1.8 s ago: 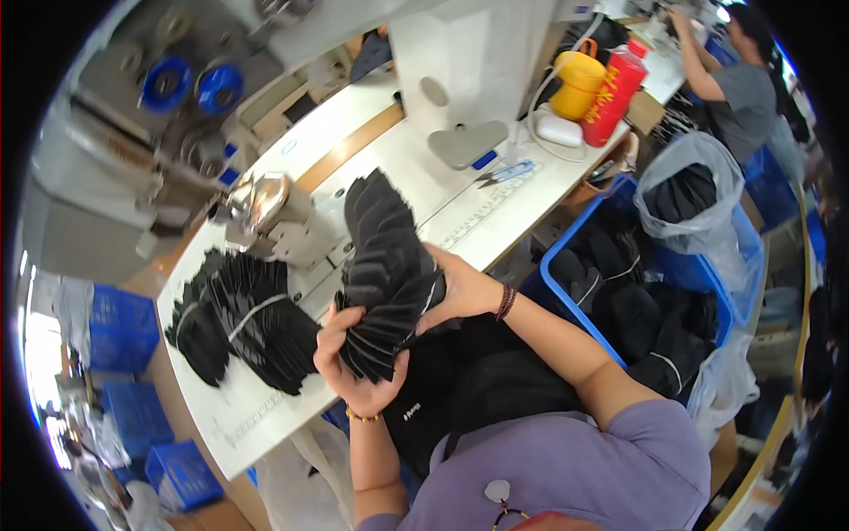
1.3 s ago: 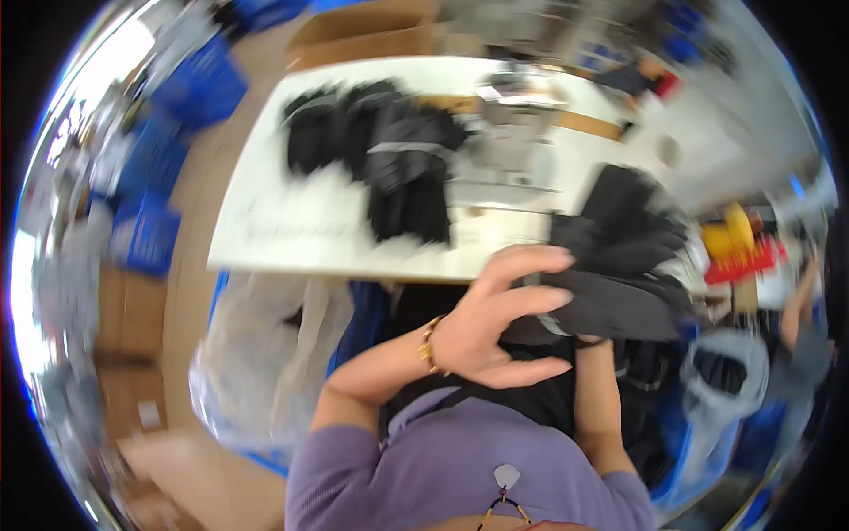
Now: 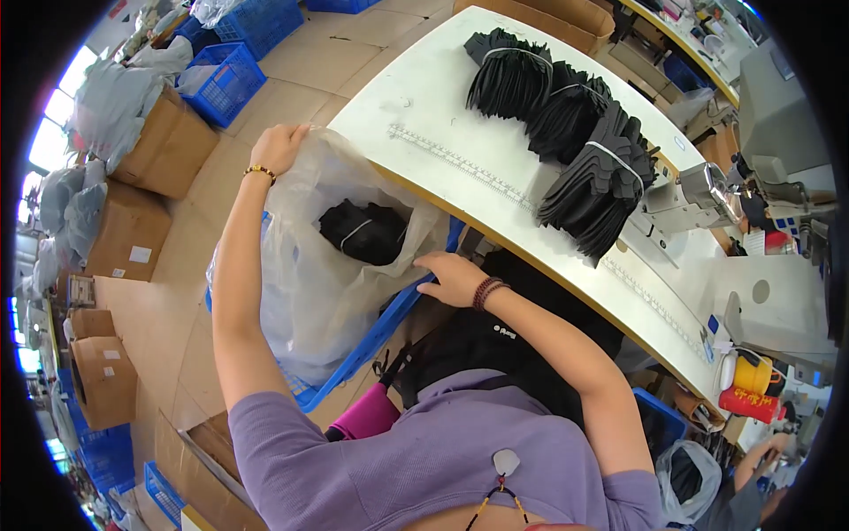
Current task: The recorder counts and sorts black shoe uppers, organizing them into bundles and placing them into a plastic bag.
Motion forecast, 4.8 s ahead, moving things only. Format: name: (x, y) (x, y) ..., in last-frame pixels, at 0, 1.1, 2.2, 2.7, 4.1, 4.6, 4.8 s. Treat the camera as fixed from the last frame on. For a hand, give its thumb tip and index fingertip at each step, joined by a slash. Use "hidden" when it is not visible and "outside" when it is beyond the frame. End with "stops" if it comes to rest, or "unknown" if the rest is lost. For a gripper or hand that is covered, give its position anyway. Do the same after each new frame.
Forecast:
tied bundle of black shoe uppers: (600, 182) (600, 182) (649, 257) (656, 294) (676, 281) (667, 266) (667, 264)
large translucent plastic bag: (332, 259) (439, 267) stops
left hand: (306, 124)/(297, 137) (541, 167)/(543, 162) (622, 295)/(625, 191) (661, 279)/(672, 196) (680, 282)/(709, 248) (679, 260)/(701, 229) (667, 249)/(686, 213)
right hand: (418, 285)/(416, 257) (665, 343)/(668, 323) (669, 293)/(685, 259) (667, 305)/(694, 284) (689, 286)/(699, 259) (678, 275)/(705, 258) (661, 298)/(652, 294)

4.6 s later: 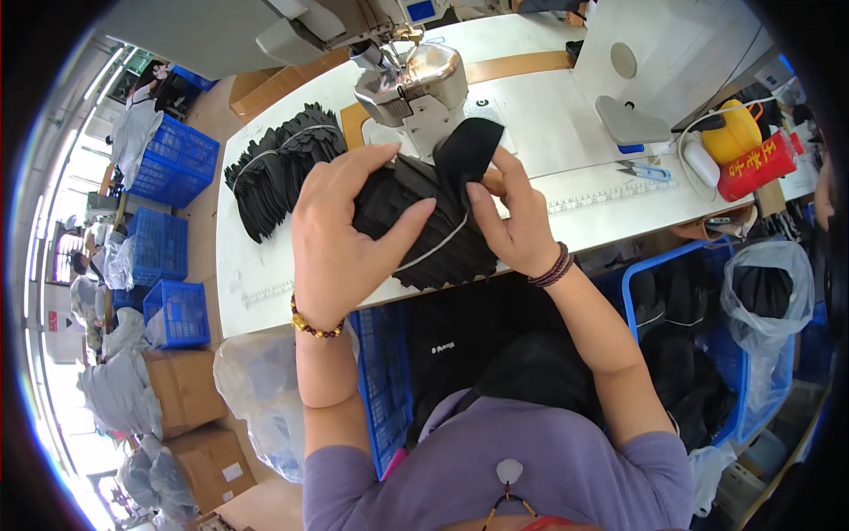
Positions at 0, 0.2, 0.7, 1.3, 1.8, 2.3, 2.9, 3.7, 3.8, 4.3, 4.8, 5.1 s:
tied bundle of black shoe uppers: (427, 216) (413, 224) (412, 241) (411, 184) (446, 189) (467, 188) stops
left hand: (415, 207)/(391, 157) (390, 217)/(365, 169) (400, 352)/(352, 290) (432, 236)/(313, 146) (462, 200)/(424, 107) (464, 194)/(431, 92) (467, 200)/(440, 152) (456, 194)/(435, 155) (456, 193)/(435, 154) (459, 196)/(434, 157) (446, 216)/(433, 163) (443, 225)/(435, 182)
right hand: (467, 194)/(478, 141) (483, 229)/(482, 228) (465, 224)/(404, 218) (445, 237)/(453, 130) (465, 217)/(465, 136) (497, 186)/(495, 139) (504, 188)/(508, 154) (488, 194)/(506, 153) (493, 190)/(508, 152) (507, 180)/(522, 143) (486, 206)/(495, 168) (488, 201)/(496, 169)

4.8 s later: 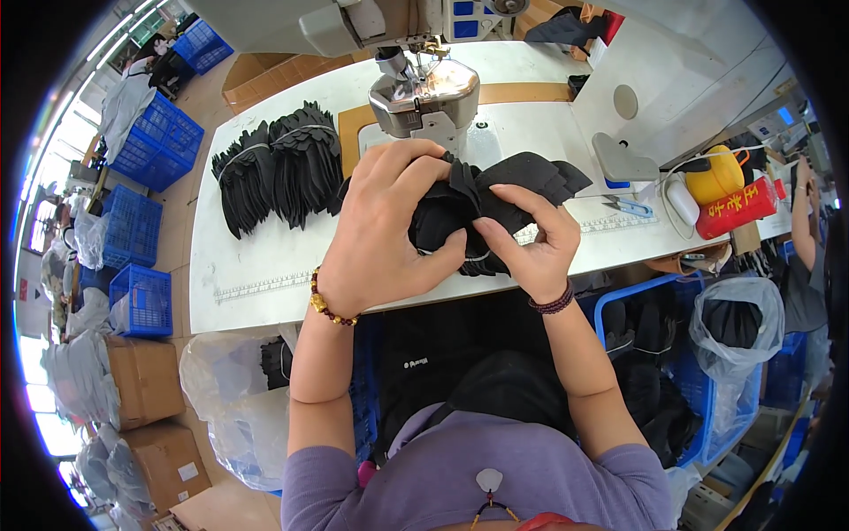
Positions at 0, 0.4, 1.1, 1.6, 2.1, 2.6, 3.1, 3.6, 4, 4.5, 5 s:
left hand: (446, 232)/(441, 178) (443, 241)/(441, 198) (432, 228)/(434, 172) (416, 199)/(370, 76) (477, 210)/(436, 103) (445, 211)/(437, 125) (443, 228)/(425, 150) (444, 230)/(423, 147) (448, 228)/(423, 142) (447, 228)/(425, 141) (456, 228)/(427, 132)
right hand: (482, 227)/(496, 191) (484, 222)/(498, 192) (494, 218)/(515, 184) (486, 203)/(497, 183) (476, 207)/(507, 192) (476, 199)/(495, 197) (469, 213)/(490, 208) (493, 192)/(496, 172) (478, 205)/(490, 177) (481, 200)/(496, 166) (481, 199)/(499, 169)

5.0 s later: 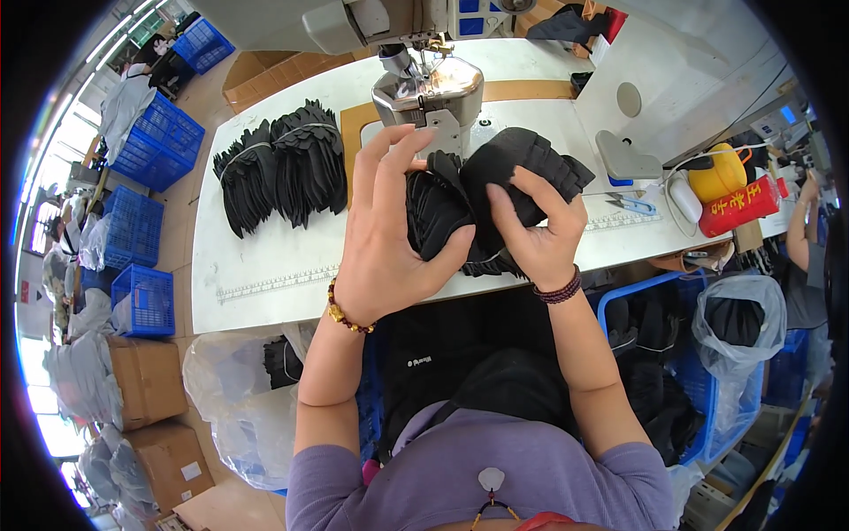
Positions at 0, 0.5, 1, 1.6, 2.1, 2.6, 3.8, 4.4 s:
left hand: (461, 226)/(431, 130) (459, 225)/(430, 128) (453, 229)/(437, 139) (449, 223)/(438, 192) (456, 246)/(439, 195) (442, 242)/(439, 199) (427, 214)/(432, 165) (433, 217)/(428, 174)
right hand: (486, 198)/(504, 168) (498, 186)/(511, 155) (476, 197)/(485, 176) (517, 203)/(523, 191) (488, 224)/(515, 189) (475, 238)/(501, 193) (480, 202)/(494, 170) (492, 191)/(498, 163)

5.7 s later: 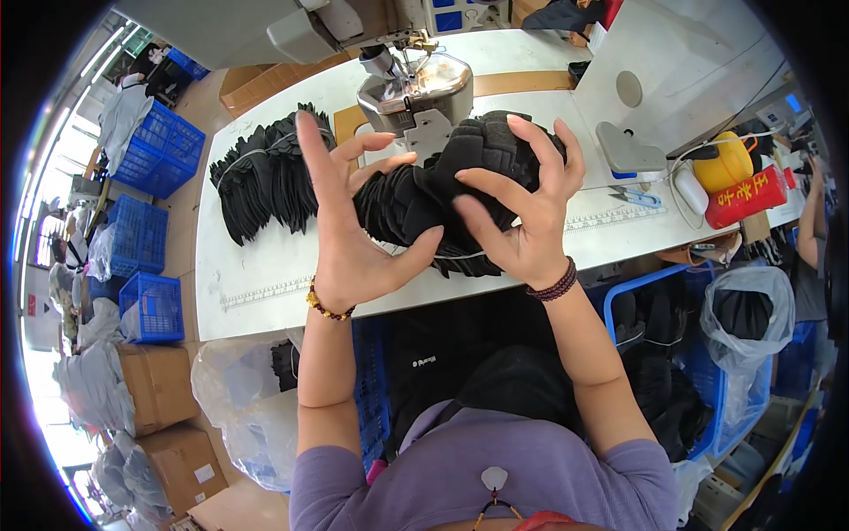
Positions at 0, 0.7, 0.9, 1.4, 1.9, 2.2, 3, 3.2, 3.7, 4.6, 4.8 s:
tied bundle of black shoe uppers: (460, 196) (459, 195) (457, 196) (455, 195) (449, 195) stops
left hand: (428, 228)/(306, 112) (427, 231)/(404, 167) (436, 243)/(406, 168) (429, 236)/(406, 166) (428, 235)/(404, 164) (428, 234)/(405, 164) (427, 239)/(402, 166) (428, 239)/(401, 166) (433, 246)/(400, 176) (411, 250)/(389, 184) (414, 251)/(391, 176)
right hand: (472, 201)/(467, 184) (457, 203)/(463, 184) (459, 196)/(459, 172) (466, 202)/(468, 182) (458, 208)/(459, 177) (457, 213)/(459, 178) (445, 206)/(451, 189) (452, 204)/(450, 188) (450, 222)/(457, 191) (443, 226)/(452, 200) (441, 217)/(445, 201)

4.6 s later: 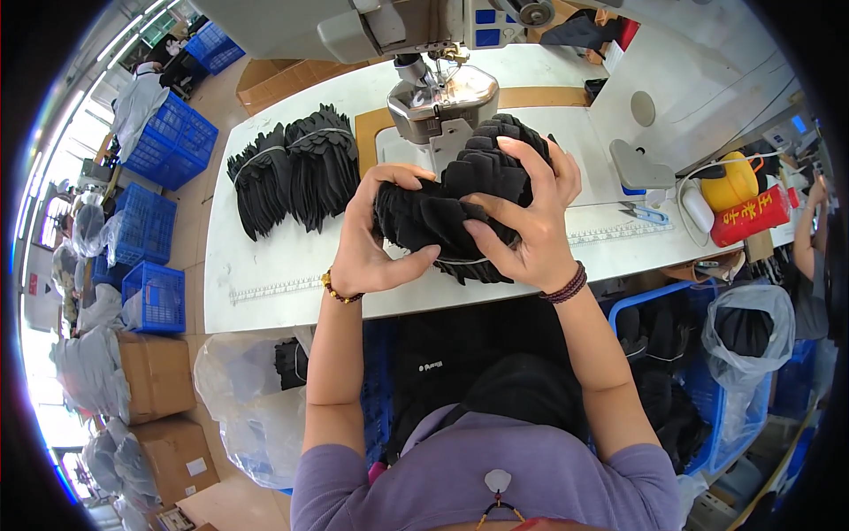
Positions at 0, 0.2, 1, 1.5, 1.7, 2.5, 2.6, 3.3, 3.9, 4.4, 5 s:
tied bundle of black shoe uppers: (464, 202) (467, 201) (467, 201) (468, 202) (467, 202) (469, 209) (470, 209) (475, 216) (474, 215) (479, 213) (481, 222)
left hand: (431, 253)/(414, 187) (434, 254)/(417, 180) (437, 258)/(405, 160) (437, 258)/(413, 166) (441, 264)/(409, 173) (441, 279)/(403, 193) (440, 279)/(404, 194) (453, 294)/(407, 207) (446, 286)/(409, 206) (462, 285)/(410, 183) (461, 294)/(406, 216)
right hand: (463, 231)/(472, 207) (461, 223)/(466, 208) (461, 232)/(470, 197) (479, 214)/(475, 190) (481, 214)/(469, 196) (462, 242)/(473, 218) (462, 241)/(473, 217) (480, 241)/(471, 221) (473, 236)/(474, 216) (503, 218)/(505, 205) (468, 235)/(492, 223)

